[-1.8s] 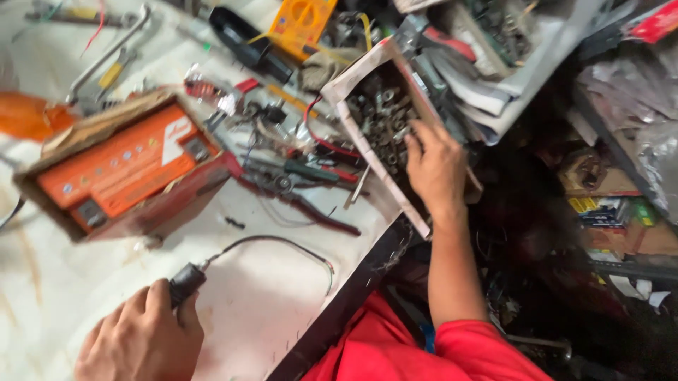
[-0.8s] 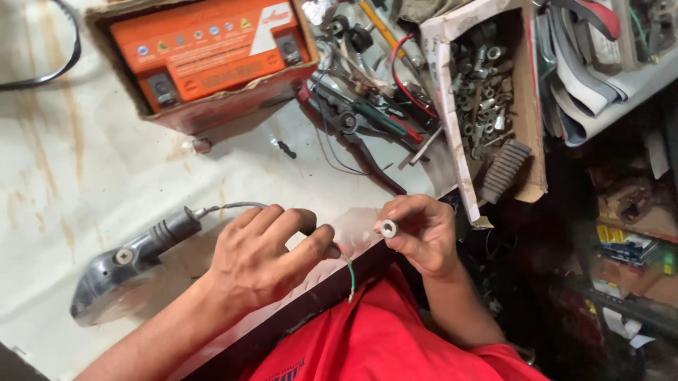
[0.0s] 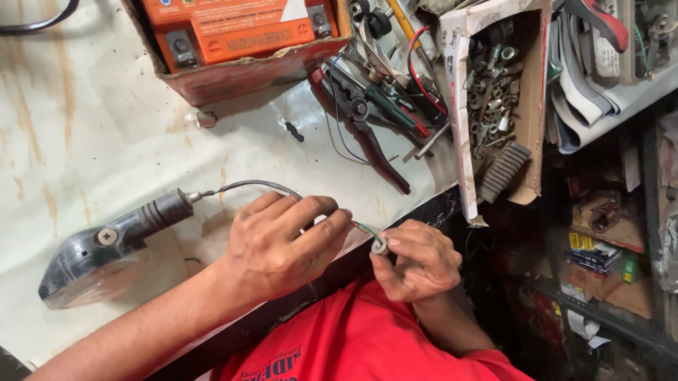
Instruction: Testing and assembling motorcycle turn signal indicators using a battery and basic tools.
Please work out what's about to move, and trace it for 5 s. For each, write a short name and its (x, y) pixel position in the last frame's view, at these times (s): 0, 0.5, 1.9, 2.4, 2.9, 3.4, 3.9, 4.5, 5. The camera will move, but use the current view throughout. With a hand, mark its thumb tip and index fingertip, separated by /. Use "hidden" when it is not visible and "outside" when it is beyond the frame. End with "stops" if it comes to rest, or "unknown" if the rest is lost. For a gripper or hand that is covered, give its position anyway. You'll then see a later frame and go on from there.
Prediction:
black teardrop turn signal with clear lens: (106, 251) (106, 251) (260, 205) (262, 209) (255, 222) (266, 226) (266, 228) (269, 221) (276, 213)
small silver flange nut: (379, 246) hidden (345, 186) (360, 196) (362, 201) (366, 197) (365, 196) (368, 190) (370, 192)
left hand: (341, 229)/(346, 214) (334, 243)/(355, 207) (242, 233)/(231, 197) (250, 242)/(257, 185) (246, 259)/(251, 193) (254, 261)/(255, 203) (249, 256)/(252, 199) (250, 248)/(254, 193) (257, 237)/(259, 188)
right hand: (375, 250)/(394, 234) (352, 220)/(362, 213) (589, 197)/(587, 186) (472, 208)/(441, 123) (355, 210)/(363, 189) (375, 192)/(371, 198) (365, 203)/(364, 185) (372, 200)/(365, 177) (371, 175)/(370, 176)

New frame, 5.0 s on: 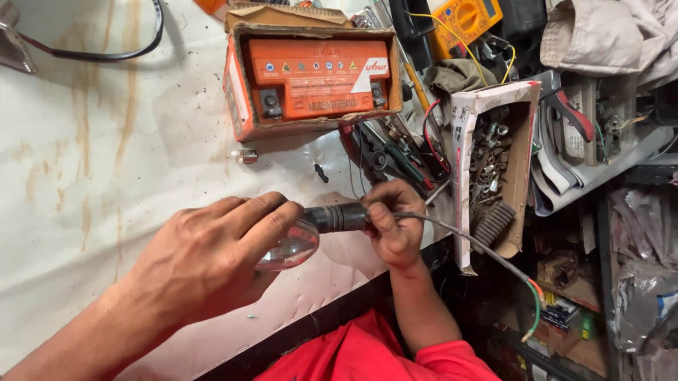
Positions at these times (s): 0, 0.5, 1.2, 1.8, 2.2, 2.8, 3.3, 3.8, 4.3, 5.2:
black teardrop turn signal with clear lens: (300, 235) (311, 243) (302, 228) hidden hidden hidden hidden hidden hidden hidden
small silver flange nut: (375, 224) (378, 226) (382, 202) hidden hidden hidden hidden hidden hidden hidden
orange battery in cardboard box: (316, 78) (316, 78) (316, 78) (316, 78) (316, 78) (318, 78) (336, 29) stops
square turn signal housing with chrome reflector: (14, 42) (14, 42) (14, 42) (14, 42) (14, 42) (14, 42) (14, 42) (34, 22) (170, 129) (201, 161)
small bulb with metal base: (246, 157) (246, 157) (246, 157) (246, 157) (246, 157) (246, 157) (246, 157) (246, 157) (244, 185) (238, 206)
left hand: (278, 255)/(291, 210) (273, 253)/(302, 219) (306, 256)/(290, 186) (301, 238)/(285, 218) (317, 250)/(296, 249) (299, 256)/(282, 256) (158, 127)/(116, 108) (41, 82)/outside (183, 187)/(121, 136) (229, 213)/(190, 166)
right hand: (378, 208)/(373, 209) (378, 225)/(371, 218) (371, 225)/(361, 180) outside outside (331, 132)/outside (362, 84)/outside (300, 266)/(301, 241) (232, 218)/(214, 186) (247, 213)/(251, 203)

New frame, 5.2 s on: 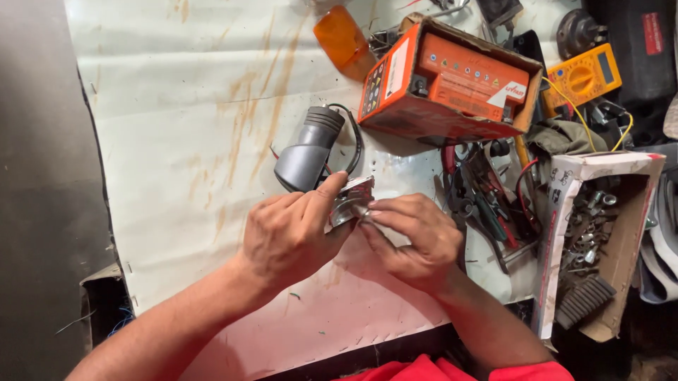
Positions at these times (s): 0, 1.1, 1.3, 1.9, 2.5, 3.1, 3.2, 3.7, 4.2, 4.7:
small bulb with metal base: (363, 213) hidden hidden hidden (385, 225) (381, 212) (375, 207) hidden hidden hidden
left hand: (350, 218)/(342, 172) (350, 225)/(354, 185) (352, 227)/(354, 187) (355, 226)/(350, 188) (353, 228)/(335, 188) (351, 217)/(333, 170) (352, 219)/(337, 175) (349, 226)/(348, 186) stops
right hand: (365, 221)/(378, 211) (369, 225)/(355, 210) (371, 228)/(360, 212) (375, 225)/(368, 212) (390, 236)/(409, 220) (391, 221)/(400, 206) (381, 217)/(393, 207) (379, 224)/(367, 212) stops

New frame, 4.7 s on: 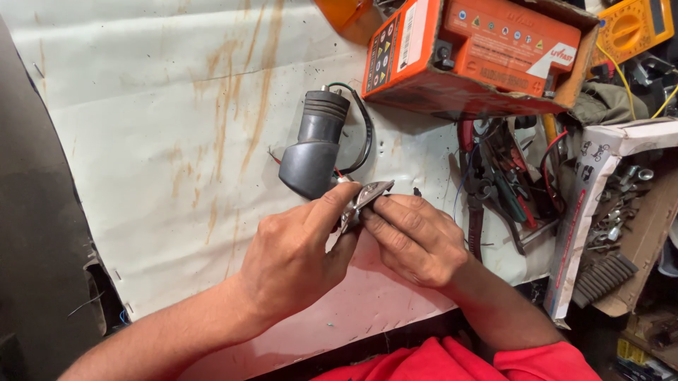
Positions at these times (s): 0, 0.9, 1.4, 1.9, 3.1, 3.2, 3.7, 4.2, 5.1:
square turn signal housing with chrome reflector: (326, 173) (325, 172) (327, 173) (324, 165) (353, 214) stops
small bulb with metal base: hidden hidden hidden (382, 205) (415, 231) (406, 243) hidden hidden hidden
left hand: (352, 226)/(351, 182) (349, 217)/(356, 176) (351, 219)/(357, 177) (348, 209)/(335, 160) (371, 269)/(371, 205) (369, 263)/(369, 204) (366, 256)/(371, 213) (358, 253)/(370, 209) (361, 252)/(367, 211)
right hand: (379, 220)/(369, 211) (377, 218)/(366, 203) (369, 207)/(378, 201) (380, 214)/(398, 205) (416, 243)/(433, 232) (410, 249)/(427, 236) (393, 258)/(387, 237) (367, 253)/(375, 234) (382, 232)/(384, 225)

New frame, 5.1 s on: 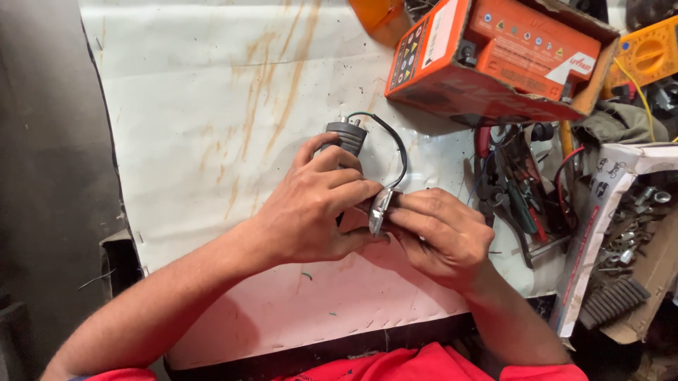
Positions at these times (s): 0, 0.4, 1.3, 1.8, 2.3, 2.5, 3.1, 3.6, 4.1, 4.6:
square turn signal housing with chrome reflector: (369, 198) (365, 194) (361, 199) (364, 194) (363, 192) (360, 193) (356, 193) (356, 191) (342, 160) (296, 139)
small bulb with metal base: hidden (396, 214) hidden hidden (386, 219) (402, 244) (425, 238) (432, 235) (440, 165) (446, 160)
left hand: (369, 235)/(377, 194) (371, 242)/(374, 191) (357, 214)/(374, 193) (357, 212)/(372, 189) (350, 203)/(366, 182) (347, 203)/(359, 185) (346, 203)/(353, 189) (346, 201)/(351, 187) (359, 181)/(339, 113) (296, 93)/(293, 66)
right hand: (391, 217)/(393, 208) (398, 228)/(415, 215) (390, 243)/(384, 219) (395, 230)/(386, 209) (399, 235)/(404, 225) (410, 273)/(420, 262) (423, 251)/(435, 221) (446, 251)/(442, 219) (437, 175)/(442, 154) (417, 180)/(426, 152)

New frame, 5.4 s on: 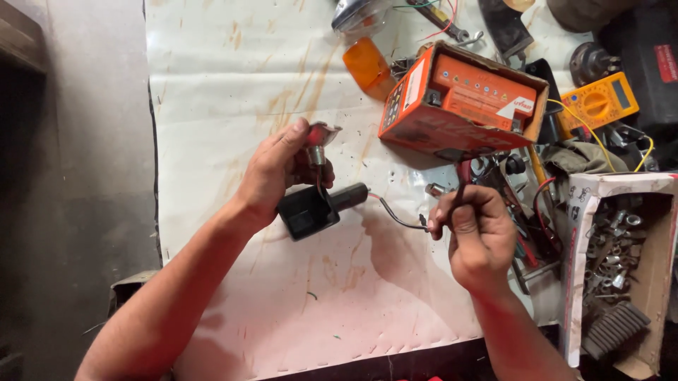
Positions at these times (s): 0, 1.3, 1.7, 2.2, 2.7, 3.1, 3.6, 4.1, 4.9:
square turn signal housing with chrome reflector: (316, 190) (320, 208) (340, 213) (341, 216) (362, 227) (366, 223) (363, 233) (360, 226) (363, 233)
left hand: (301, 121)/(327, 138) (316, 245)/(312, 169) (331, 240)/(334, 180) (348, 238)/(348, 197) (363, 248)/(369, 197) (367, 251)/(361, 181) (373, 257)/(374, 205) (369, 254)/(363, 207) (361, 252)/(365, 207)
right hand: (458, 208)/(456, 200) (399, 226)/(393, 217) (431, 232)/(421, 216) (414, 235)/(409, 222) (398, 249)/(400, 216) (399, 250)/(408, 222) (404, 248)/(401, 218) (413, 250)/(408, 212) (420, 241)/(418, 228)

